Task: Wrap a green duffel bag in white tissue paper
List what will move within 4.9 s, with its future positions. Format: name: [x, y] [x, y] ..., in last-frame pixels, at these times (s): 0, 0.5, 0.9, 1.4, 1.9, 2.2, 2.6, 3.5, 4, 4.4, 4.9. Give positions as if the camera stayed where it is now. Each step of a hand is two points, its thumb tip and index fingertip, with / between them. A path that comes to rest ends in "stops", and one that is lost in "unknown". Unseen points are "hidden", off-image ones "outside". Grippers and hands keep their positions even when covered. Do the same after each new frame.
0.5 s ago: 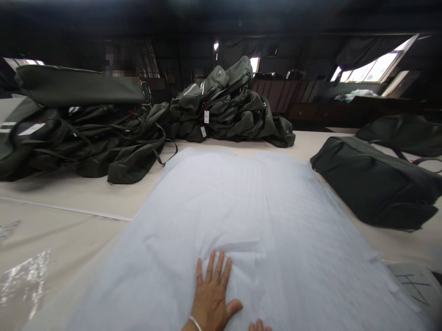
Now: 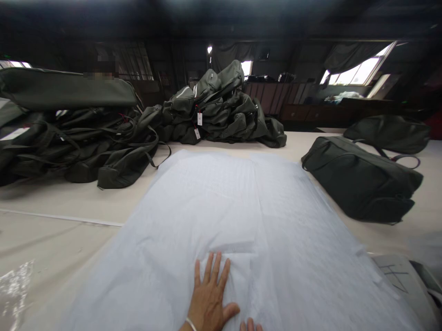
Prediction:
left hand: [232, 305]/[229, 262] [236, 304]/[232, 262] [236, 312]/[233, 262] [240, 309]/[237, 263] [234, 304]/[236, 262] [231, 304]/[235, 261] [233, 305]/[235, 261] [235, 310]/[235, 262] [231, 300]/[236, 261] [242, 313]/[237, 260] [246, 317]/[236, 263]

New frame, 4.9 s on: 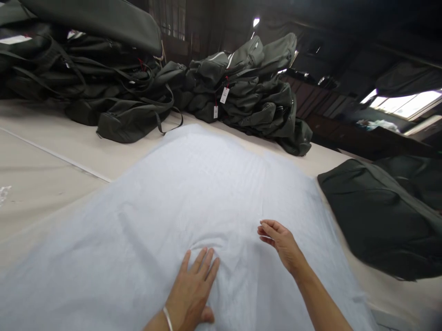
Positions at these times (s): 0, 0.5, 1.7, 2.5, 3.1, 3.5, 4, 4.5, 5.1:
strip of clear tape: [261, 223] [251, 209] [257, 215] [267, 213] [269, 211] [235, 217] [265, 206] [264, 218] [263, 217]
left hand: [214, 321]/[219, 261] [212, 322]/[220, 262] [208, 325]/[222, 253] [207, 316]/[226, 255] [192, 280]/[224, 267] [199, 290]/[223, 265] [221, 270]/[232, 249] [223, 269]/[231, 244] [220, 268]/[231, 244]
right hand: [262, 223]/[261, 225] [253, 209]/[253, 212] [259, 213]/[258, 216] [268, 215]/[267, 212] [272, 214]/[271, 211] [238, 222]/[235, 213] [264, 214]/[264, 210] [267, 222]/[264, 223] [267, 220]/[264, 222]

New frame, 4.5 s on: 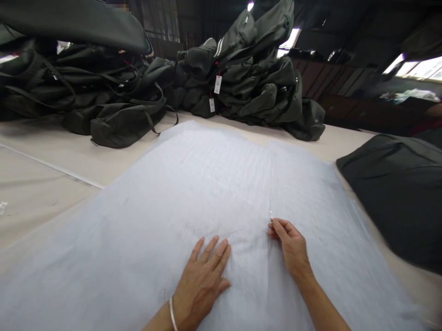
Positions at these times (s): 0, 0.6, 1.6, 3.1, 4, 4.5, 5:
white tissue paper sheet: [176, 228] [176, 228] [176, 228] hidden [186, 217] [152, 261] outside
strip of clear tape: [271, 215] [270, 214] [256, 215] hidden hidden hidden hidden
left hand: [225, 277]/[232, 248] [222, 276]/[233, 248] [224, 276]/[235, 249] outside/[222, 275] [218, 269]/[226, 255] unknown
right hand: [274, 220]/[272, 221] [273, 218]/[271, 220] [256, 216]/[263, 222] unknown

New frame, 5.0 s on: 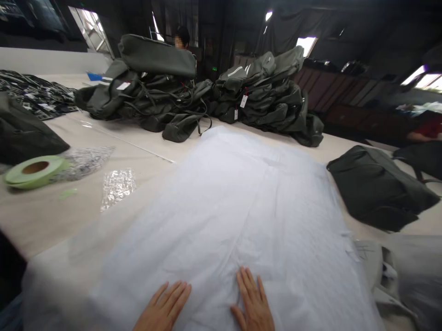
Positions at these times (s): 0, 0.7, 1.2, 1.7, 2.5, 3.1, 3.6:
white tissue paper sheet: [193, 225] [170, 239] [167, 241] [175, 271] [184, 238] [182, 242] [176, 253]
left hand: [175, 318]/[190, 284] [177, 290]/[175, 295] [183, 282]/[170, 295] [181, 281]/[167, 290] [195, 312]/[196, 304] outside/[190, 315] [206, 330]/[216, 281]
right hand: [233, 302]/[238, 276] outside unknown

